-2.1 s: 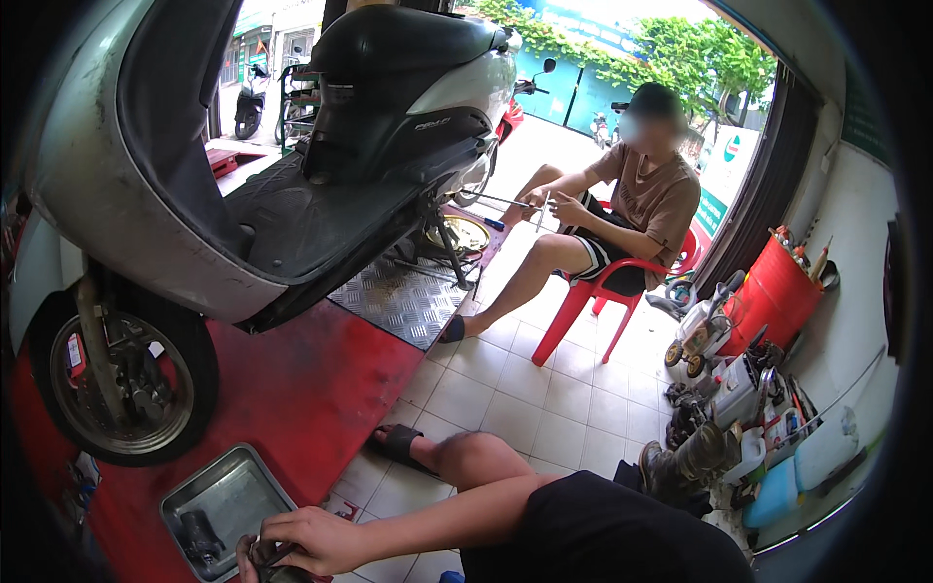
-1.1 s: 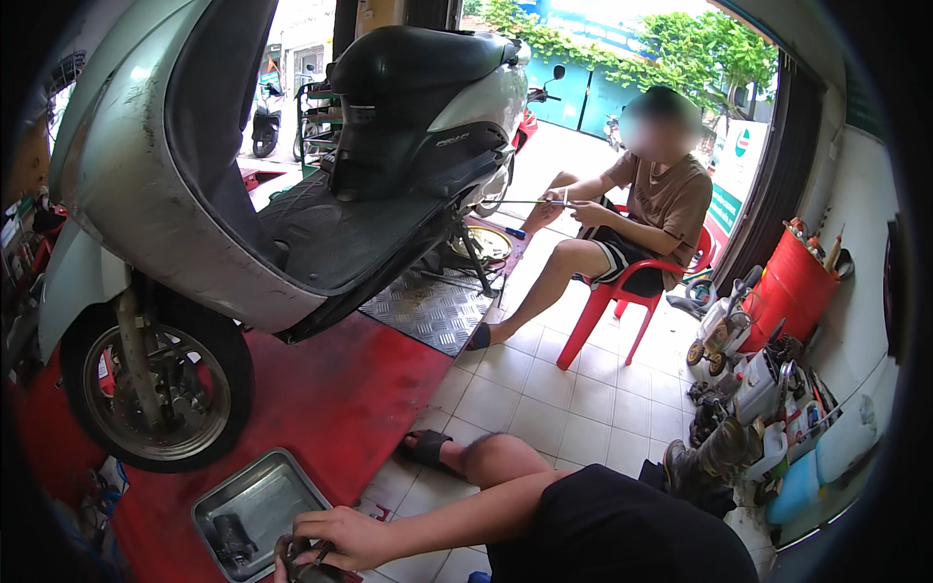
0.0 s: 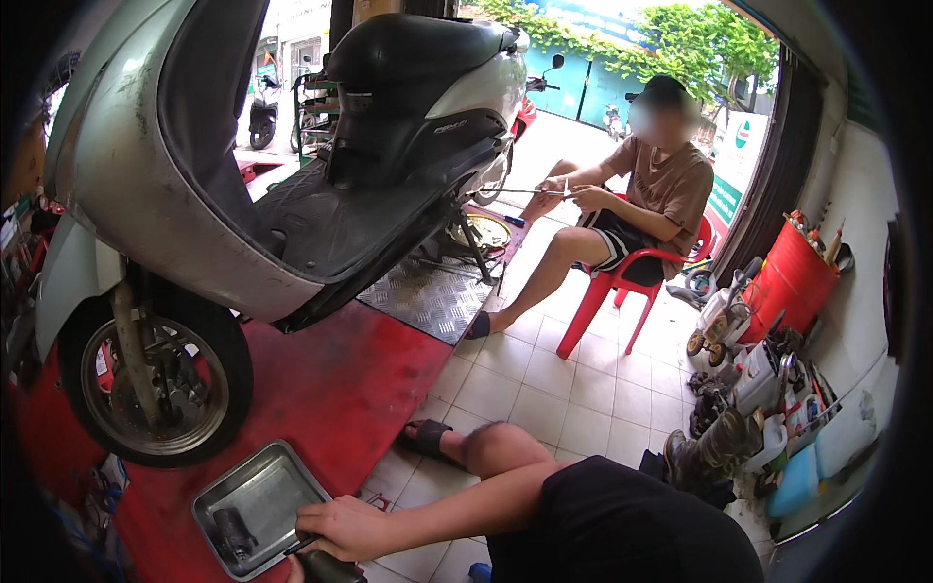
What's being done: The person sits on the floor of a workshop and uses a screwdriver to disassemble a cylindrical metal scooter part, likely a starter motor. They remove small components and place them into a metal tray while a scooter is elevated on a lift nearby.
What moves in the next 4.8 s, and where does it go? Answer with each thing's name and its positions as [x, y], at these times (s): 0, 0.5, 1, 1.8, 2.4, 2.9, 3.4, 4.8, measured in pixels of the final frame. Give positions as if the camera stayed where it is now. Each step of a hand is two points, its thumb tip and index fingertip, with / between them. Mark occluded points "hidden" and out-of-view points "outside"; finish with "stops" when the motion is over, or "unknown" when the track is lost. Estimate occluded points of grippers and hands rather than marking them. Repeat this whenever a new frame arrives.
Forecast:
cylindrical metal starter motor: [329, 570] [330, 574] [326, 573] [329, 571] [336, 570] [336, 577] [339, 575] [348, 578]
long black screwdriver shaft: [309, 542] [311, 547] [306, 544] [306, 542] [309, 538] [305, 519] [333, 484] [330, 501]
left hand: [284, 554]/[309, 541] [288, 555]/[311, 543] [286, 551]/[309, 539] [292, 549]/[316, 539] [292, 550]/[318, 538] [289, 551]/[320, 540] [290, 550]/[323, 543] [300, 555]/[332, 546]
right hand: [311, 548]/[307, 532] [315, 559]/[309, 544] [311, 557]/[305, 540] [314, 554]/[307, 537] [320, 555]/[308, 539] [312, 536]/[303, 523] [320, 511]/[304, 512] [320, 533]/[310, 530]

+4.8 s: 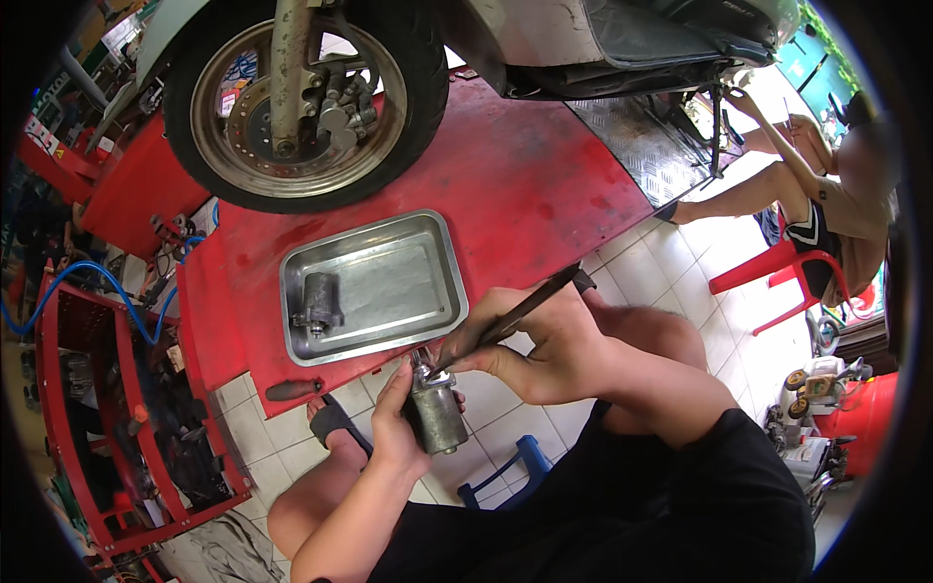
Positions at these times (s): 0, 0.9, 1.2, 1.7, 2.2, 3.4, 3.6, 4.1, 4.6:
cylindrical metal starter motor: [436, 410] [426, 396] [398, 380] [399, 390] [403, 394] [421, 401] stops
long black screwdriver shaft: [513, 316] [476, 235] [449, 301] [457, 293] [452, 254] [441, 324] [443, 330] stops
left hand: [396, 361]/[438, 363] [383, 348]/[423, 352] [345, 338]/[392, 338] [345, 347]/[396, 347] [352, 347]/[401, 349] [378, 353]/[419, 351] [387, 356]/[422, 349] stops
right hand: [472, 356]/[463, 347] [459, 252]/[446, 255] [461, 310]/[452, 301] [462, 301]/[455, 293] [448, 271]/[445, 259] [438, 378]/[433, 350] [443, 379]/[439, 350] [446, 386]/[441, 349] [446, 375]/[440, 345]

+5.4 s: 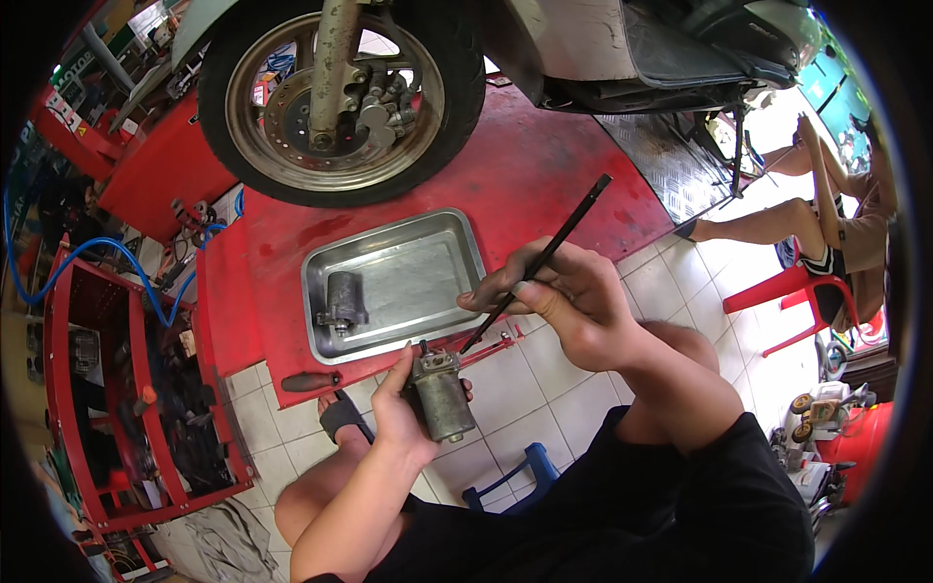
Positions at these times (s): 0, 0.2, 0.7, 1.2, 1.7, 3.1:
cylindrical metal starter motor: [442, 396] [446, 400] [448, 402] [451, 404] [454, 405] [459, 416]
long black screwdriver shaft: [535, 265] [530, 270] [529, 278] [531, 295] [535, 288] [550, 310]
left hand: [403, 345]/[444, 352] [407, 346]/[448, 355] [412, 346]/[449, 355] [420, 348]/[453, 359] [420, 348]/[456, 361] [427, 360]/[464, 373]
right hand: [525, 285]/[504, 279] [517, 295]/[498, 284] [511, 307]/[491, 304] [507, 332]/[493, 303] [502, 324]/[485, 282] [514, 348]/[507, 334]

